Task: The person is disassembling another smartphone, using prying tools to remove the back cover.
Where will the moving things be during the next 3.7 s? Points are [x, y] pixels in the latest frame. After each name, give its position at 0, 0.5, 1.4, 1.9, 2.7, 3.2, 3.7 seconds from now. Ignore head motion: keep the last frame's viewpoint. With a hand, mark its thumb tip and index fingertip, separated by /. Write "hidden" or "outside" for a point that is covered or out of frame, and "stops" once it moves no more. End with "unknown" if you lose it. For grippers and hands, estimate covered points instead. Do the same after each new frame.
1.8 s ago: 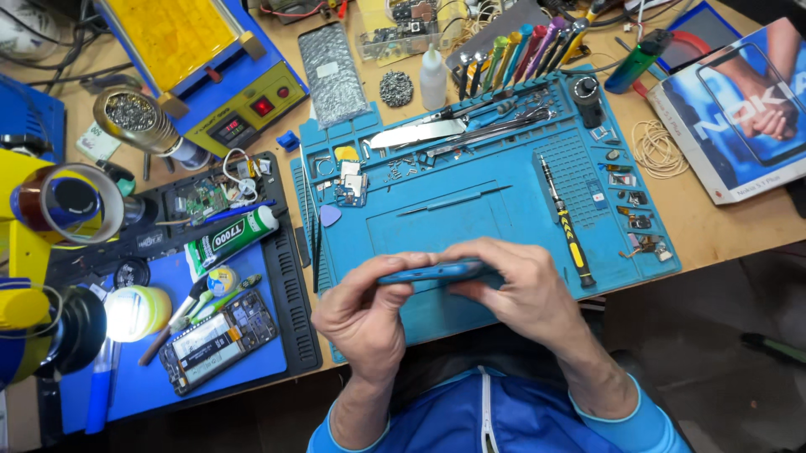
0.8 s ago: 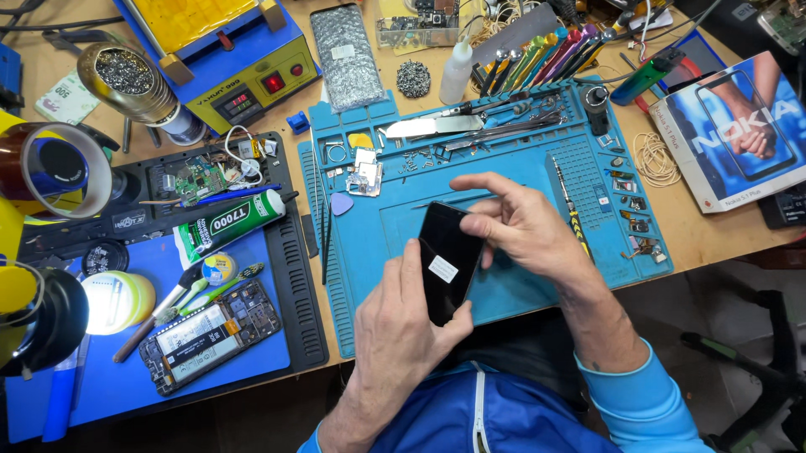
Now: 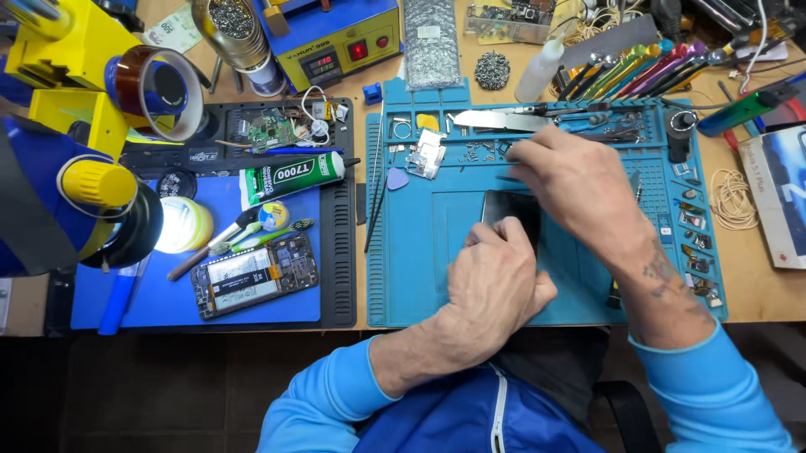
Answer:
blue smartphone with white screen sticker: [510, 233] [487, 245] [495, 259] stops
left hand: [536, 270]/[501, 240] [515, 275]/[476, 242] [429, 263]/[420, 270] [449, 269]/[441, 279] [448, 275]/[441, 284] unknown
right hand: [520, 171]/[521, 162] [466, 164]/[463, 161] [445, 153]/[446, 156] [467, 169]/[475, 162] [476, 174]/[477, 179] [476, 149]/[470, 154] [688, 279]/[676, 273]

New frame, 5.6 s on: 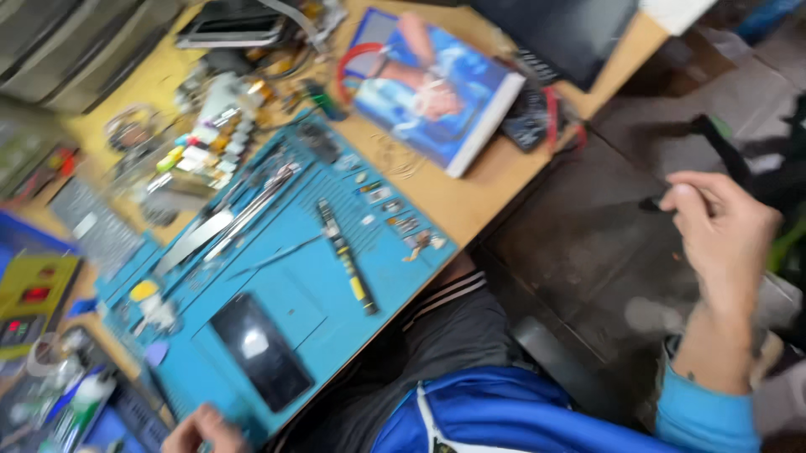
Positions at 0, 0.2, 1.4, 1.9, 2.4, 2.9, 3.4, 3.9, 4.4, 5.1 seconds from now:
blue smartphone with white screen sticker: [261, 351] [261, 351] [271, 338] [315, 343] [339, 320] [331, 323] [318, 331] [317, 339] [321, 337] [307, 347]
right hand: [687, 190]/[675, 187] [582, 240]/[572, 237] [288, 311]/[284, 267] [323, 341]/[317, 310] [383, 284]/[384, 246] [347, 320]/[363, 252] [347, 292]/[345, 274] [321, 358]/[335, 262] [313, 353]/[343, 243] [292, 380]/[291, 289]

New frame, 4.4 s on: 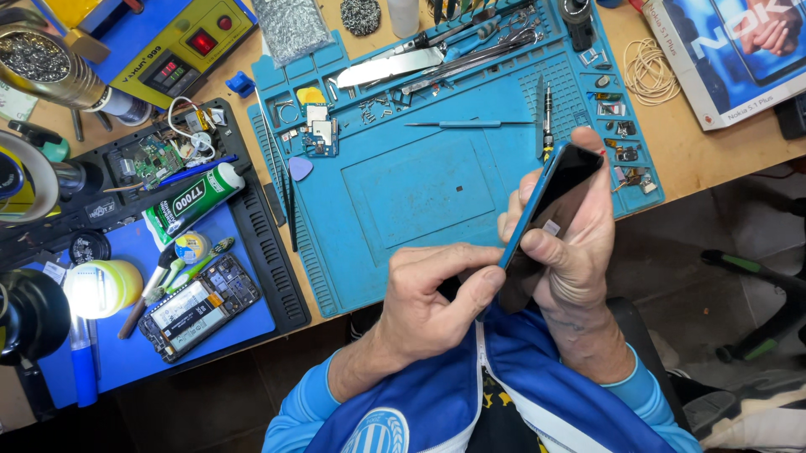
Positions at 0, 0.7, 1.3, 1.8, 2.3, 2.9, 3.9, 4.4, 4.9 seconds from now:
blue smartphone with white screen sticker: [543, 224] [518, 230] [516, 237] [477, 215] [429, 196] [431, 209] stops
yellow and black screwdriver: [548, 132] [548, 132] [548, 132] [548, 132] [548, 132] [548, 132] [548, 132] [544, 145] [543, 149]
blue double-ended spudger: [469, 125] [469, 125] [469, 125] [469, 125] [469, 125] [469, 125] [469, 125] [430, 117] [393, 123]
left hand: [496, 270]/[508, 260] [469, 220]/[488, 241] [471, 229]/[491, 243] [427, 214]/[449, 217] [395, 179]/[408, 183] [379, 213]/[380, 217] [393, 225]/[395, 225] [417, 116]/[414, 120] [531, 129]/[503, 140]
right hand: [517, 240]/[580, 134] [566, 251]/[520, 163] [566, 266]/[520, 183] [507, 244]/[489, 202] [486, 283]/[473, 256] [521, 305]/[507, 293] [536, 160]/[557, 123] [543, 161]/[537, 117] [540, 157]/[536, 113]

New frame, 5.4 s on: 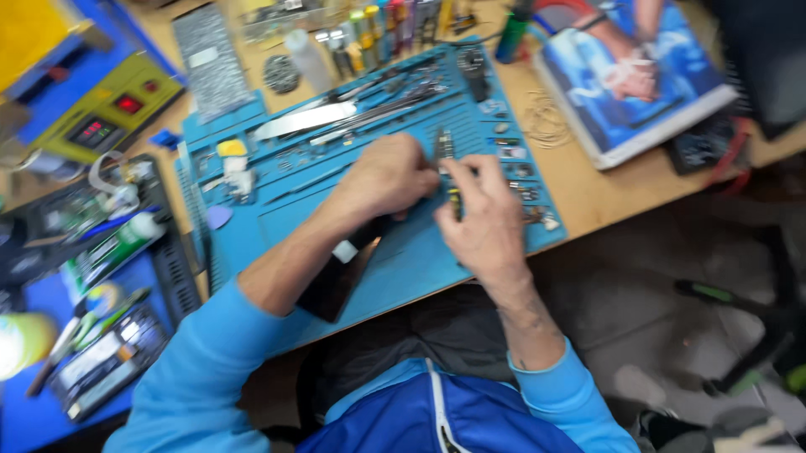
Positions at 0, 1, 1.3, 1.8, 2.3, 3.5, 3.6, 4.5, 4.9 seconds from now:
yellow and black screwdriver: [452, 189] hidden hidden [454, 341] [509, 290] [420, 190] [422, 192] [419, 196] [406, 198]
left hand: [433, 180]/[417, 197] [401, 203]/[385, 208] [395, 238]/[386, 230] [419, 339]/[405, 352] [369, 162]/[379, 171] [274, 290]/[237, 281] [228, 286]/[195, 282] [201, 285]/[196, 281] [217, 265]/[209, 261]
right hand: [448, 205]/[437, 163] [437, 185]/[426, 164] [458, 161]/[444, 114] [440, 342]/[431, 326] [507, 294]/[496, 279] [425, 193]/[414, 179] [425, 197]/[414, 181] [434, 203]/[415, 192] [419, 201]/[402, 189]

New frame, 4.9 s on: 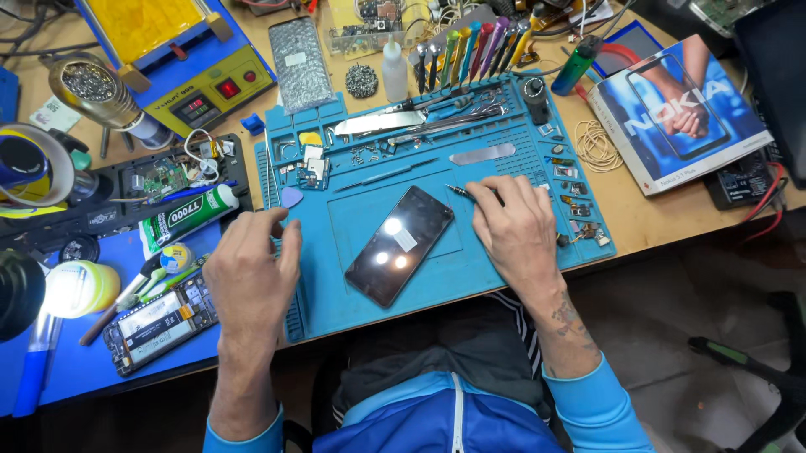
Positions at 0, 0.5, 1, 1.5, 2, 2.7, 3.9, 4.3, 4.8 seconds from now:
blue smartphone with white screen sticker: [399, 247] [399, 247] [399, 247] [403, 238] [416, 243] [442, 265] [422, 254] [418, 246] [450, 281]
yellow and black screwdriver: [471, 196] [502, 214] stops
green and blue lighter: [576, 67] [576, 67] [602, 47] [603, 258] [525, 255] [526, 225] [515, 277] [515, 287] [541, 244]
left hand: [295, 221]/[289, 215] [351, 240]/[353, 239] [336, 263]/[338, 264] [424, 270]/[377, 229] [425, 255]/[396, 235] [452, 255]/[442, 242] [436, 252]/[425, 233] [434, 244]/[422, 222] [458, 270]/[446, 251]
right hand: [483, 201]/[470, 187] [597, 86]/[619, 50] [586, 50]/[591, 43] [570, 250]/[578, 256] [489, 253]/[488, 254] [478, 223]/[484, 231] [468, 253]/[484, 269] [469, 263]/[484, 281] [484, 232]/[500, 251]

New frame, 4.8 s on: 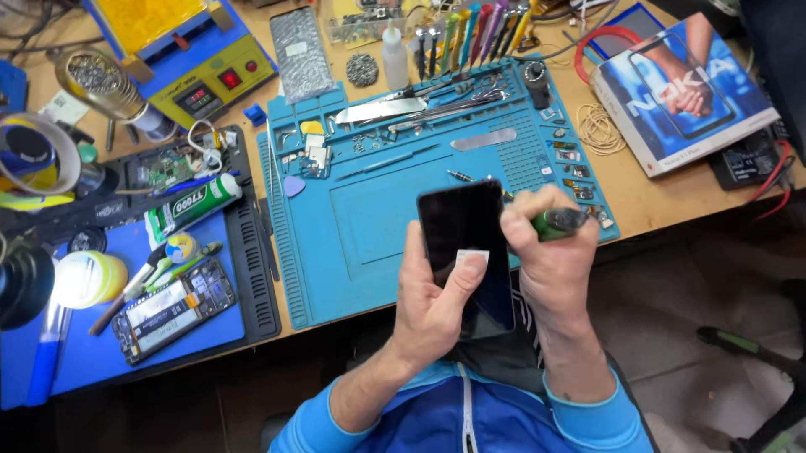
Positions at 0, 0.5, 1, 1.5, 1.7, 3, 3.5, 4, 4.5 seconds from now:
blue smartphone with white screen sticker: [466, 259] [438, 227] [423, 207] [451, 247] [461, 267] [464, 252] [477, 259] [469, 253] [460, 260]
green and blue lighter: [557, 223] [532, 248] [531, 270] [586, 242] [583, 244] [555, 264] [570, 256] [560, 283] [553, 249]
left hand: [474, 248]/[462, 229] [445, 226]/[428, 199] [411, 191]/[403, 162] [412, 264]/[432, 243] [430, 298]/[422, 278] [462, 232]/[454, 207] [474, 242]/[467, 216] [468, 236]/[462, 212] [458, 238]/[449, 211]
right hand: [498, 212]/[514, 231] [486, 234]/[499, 253] [476, 269]/[496, 261] [533, 225]/[538, 236] [522, 228]/[526, 236] [503, 256]/[514, 268] [512, 246]/[525, 264] [506, 264]/[519, 281] [493, 242]/[508, 260]

